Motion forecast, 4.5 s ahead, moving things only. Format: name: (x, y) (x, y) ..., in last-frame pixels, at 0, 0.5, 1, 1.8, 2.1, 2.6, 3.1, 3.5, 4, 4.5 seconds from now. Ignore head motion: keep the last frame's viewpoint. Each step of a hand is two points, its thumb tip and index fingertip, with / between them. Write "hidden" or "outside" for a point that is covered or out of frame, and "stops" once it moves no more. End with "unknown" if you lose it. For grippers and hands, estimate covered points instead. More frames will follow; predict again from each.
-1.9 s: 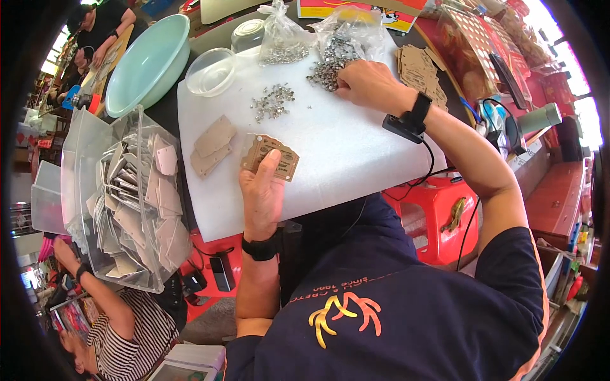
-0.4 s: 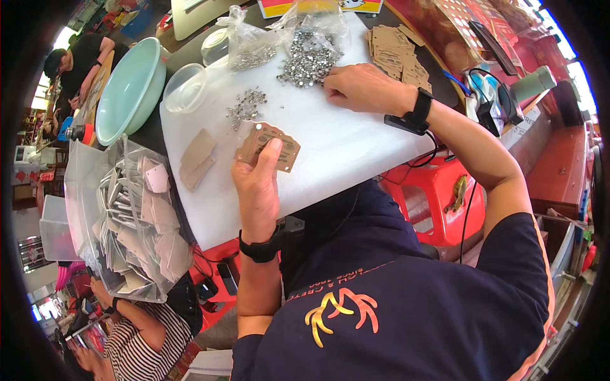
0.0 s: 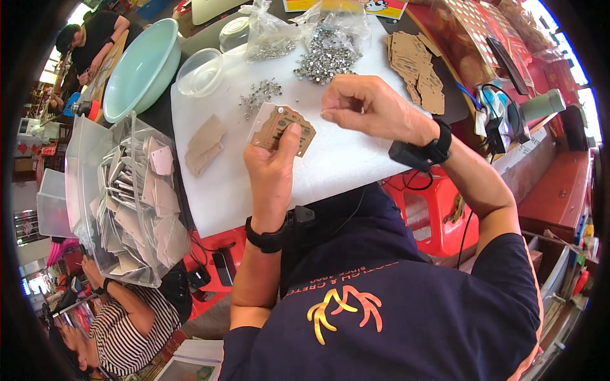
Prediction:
printed brown card with clear plate and rivets: (283, 130) (287, 128) (287, 130) (285, 132) (292, 134) (304, 137) (457, 96) (451, 102) stops
left hand: (294, 127)/(293, 115) (305, 127)/(303, 115) (302, 129)/(302, 117) (302, 129)/(299, 117) (310, 133)/(304, 120) (318, 137)/(312, 120) (313, 143)/(307, 134) (309, 145)/(305, 136) stops
right hand: (332, 118)/(335, 112) (317, 125)/(321, 116) (318, 128)/(321, 120) (315, 127)/(307, 114) (322, 133)/(323, 122) (331, 131)/(326, 128) (470, 92)/(469, 100) (461, 102)/(461, 108) stops

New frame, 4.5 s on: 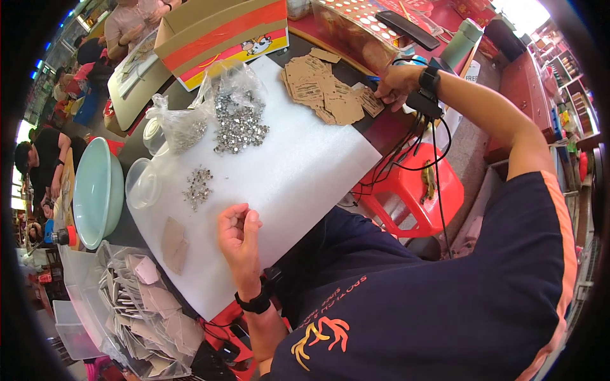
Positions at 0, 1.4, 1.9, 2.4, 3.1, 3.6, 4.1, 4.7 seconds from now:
printed brown card with clear plate and rivets: (368, 99) (267, 157) (205, 210) (198, 235) (194, 254) (195, 254) (195, 252) (196, 235)
left hand: (252, 214)/(245, 207) (272, 199)/(271, 186) (215, 223)/(217, 210) (215, 231)/(213, 221) (207, 247)/(202, 241) (208, 246)/(205, 239) (208, 245)/(206, 237) (209, 230)/(207, 223)
right hand: (376, 95)/(378, 98) (302, 156)/(302, 173) (230, 196)/(242, 207) (218, 219)/(222, 218) (221, 159)/(225, 160) (233, 167)/(233, 164) (221, 173)/(230, 176) (243, 181)/(244, 175)

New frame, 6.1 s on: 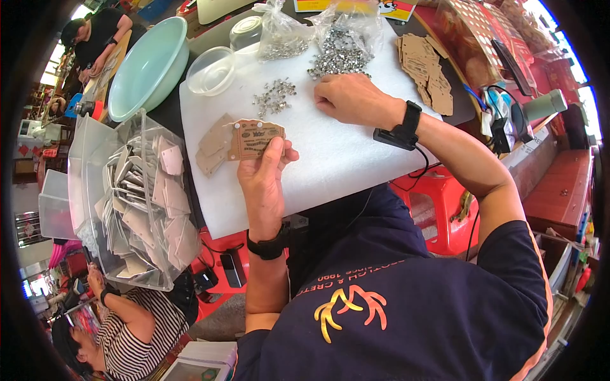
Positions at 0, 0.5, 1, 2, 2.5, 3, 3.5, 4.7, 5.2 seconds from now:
printed brown card with clear plate and rivets: (257, 140) (266, 126) (282, 117) (284, 115) (280, 119) (280, 119) (282, 117) (291, 115) (287, 114)
left hand: (275, 140)/(276, 132) (284, 128)/(289, 122) (290, 122)/(311, 116) (298, 120)/(314, 116) (299, 121)/(312, 121) (295, 121)/(309, 122) (298, 120)/(313, 122) (302, 123)/(315, 120) (308, 129)/(314, 122)
right hand: (325, 103)/(327, 100) (308, 118)/(309, 123) (318, 115)/(315, 121) (324, 114)/(318, 130) (321, 108)/(320, 131) (318, 111)/(315, 131) (321, 110)/(315, 128) (327, 122)/(319, 131) (326, 123)/(316, 130)

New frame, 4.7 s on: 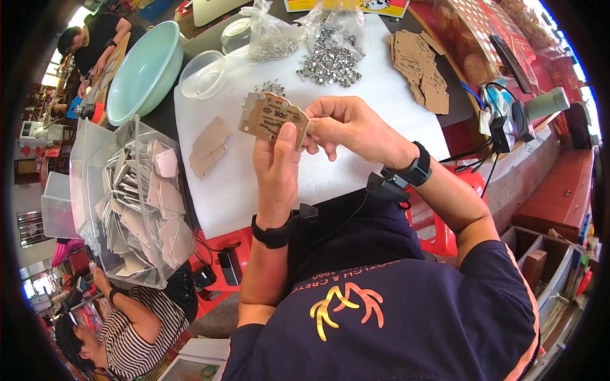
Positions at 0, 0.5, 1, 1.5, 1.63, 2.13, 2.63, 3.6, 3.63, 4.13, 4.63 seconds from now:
printed brown card with clear plate and rivets: (274, 119) (271, 118) (271, 119) (270, 123) (270, 126) (266, 135) (261, 141) (273, 143) (271, 143) (261, 130) (272, 122)
left hand: (285, 127)/(299, 122) (292, 132)/(298, 125) (297, 131)/(298, 122) (291, 132)/(293, 123) (292, 137)/(295, 128) (284, 144)/(291, 137) (279, 150)/(285, 142) (292, 154)/(292, 138) (291, 153)/(291, 138) (278, 138)/(283, 133) (289, 130)/(296, 126)
right hand: (310, 125)/(304, 133) (310, 126)/(301, 132) (311, 116)/(304, 131) (306, 120)/(305, 124) (306, 125)/(302, 129) (329, 111)/(317, 112) (347, 59)/(341, 61) (338, 82)/(340, 79) (338, 83)/(340, 80) (348, 106)/(350, 103) (342, 102)/(347, 97)

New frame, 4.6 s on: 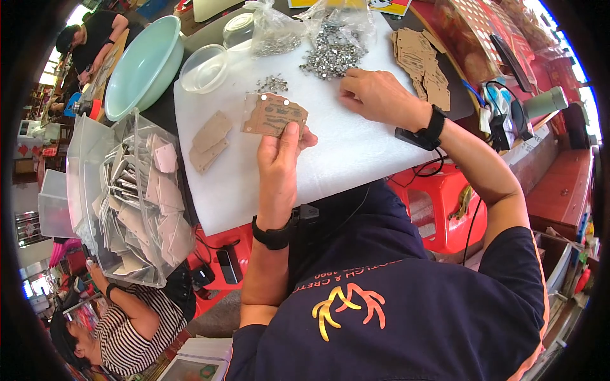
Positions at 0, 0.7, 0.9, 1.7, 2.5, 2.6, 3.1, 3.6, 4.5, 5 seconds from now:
printed brown card with clear plate and rivets: (275, 115) (278, 110) (278, 109) (282, 112) (340, 114) (366, 111) (457, 90) (452, 92) (450, 91) (458, 85)
left hand: (292, 124)/(300, 120) (296, 118)/(303, 107) (295, 116)/(303, 106) (300, 118)/(304, 107) (333, 132)/(333, 120) (342, 131)/(342, 119) (337, 133)/(338, 122) (329, 133)/(334, 123) stops
right hand: (345, 97)/(350, 93) (313, 121)/(320, 115) (313, 121)/(320, 115) (318, 116)/(317, 116) (369, 117)/(364, 123) (393, 115)/(386, 121) (472, 96)/(471, 104) (466, 102)/(465, 106) (463, 99)/(465, 109) (464, 91)/(470, 94)

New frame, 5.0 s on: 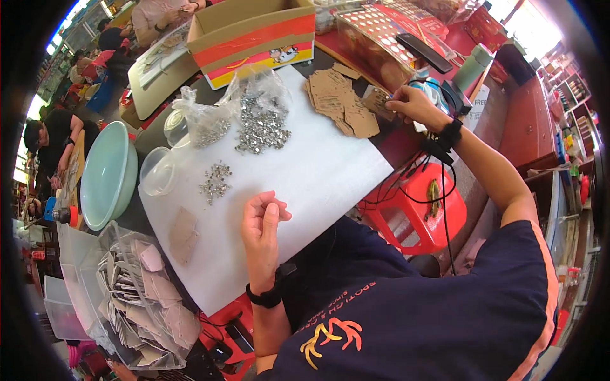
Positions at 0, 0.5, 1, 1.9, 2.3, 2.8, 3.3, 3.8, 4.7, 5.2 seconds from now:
plain brown card with holes: hidden hidden hidden (274, 196) (237, 206) (210, 242) (196, 275) (200, 270) (208, 225) (211, 217)
printed brown card with holes: hidden hidden hidden hidden (229, 242) (227, 258) (218, 252) (218, 252) hidden hidden
pale grey cut-out plate: (183, 228) (183, 228) (183, 228) (183, 228) (183, 228) (183, 228) (182, 228) (171, 216) (238, 202) (256, 194)
left hand: (274, 206)/(275, 194) (255, 206)/(256, 196) (255, 209)/(255, 197) (268, 214)/(270, 201) (223, 249)/(223, 243) (202, 259)/(201, 240) (195, 280)/(192, 265) (198, 275)/(196, 260) (203, 231)/(205, 210) (205, 230)/(205, 202)
right hand: (386, 105)/(394, 105) outside (365, 141)/(366, 119) (283, 192)/(289, 197) (243, 203)/(249, 210) (219, 234)/(220, 242) (200, 220)/(183, 217) (184, 202)/(182, 197) (267, 186)/(249, 183) (288, 183)/(272, 179)

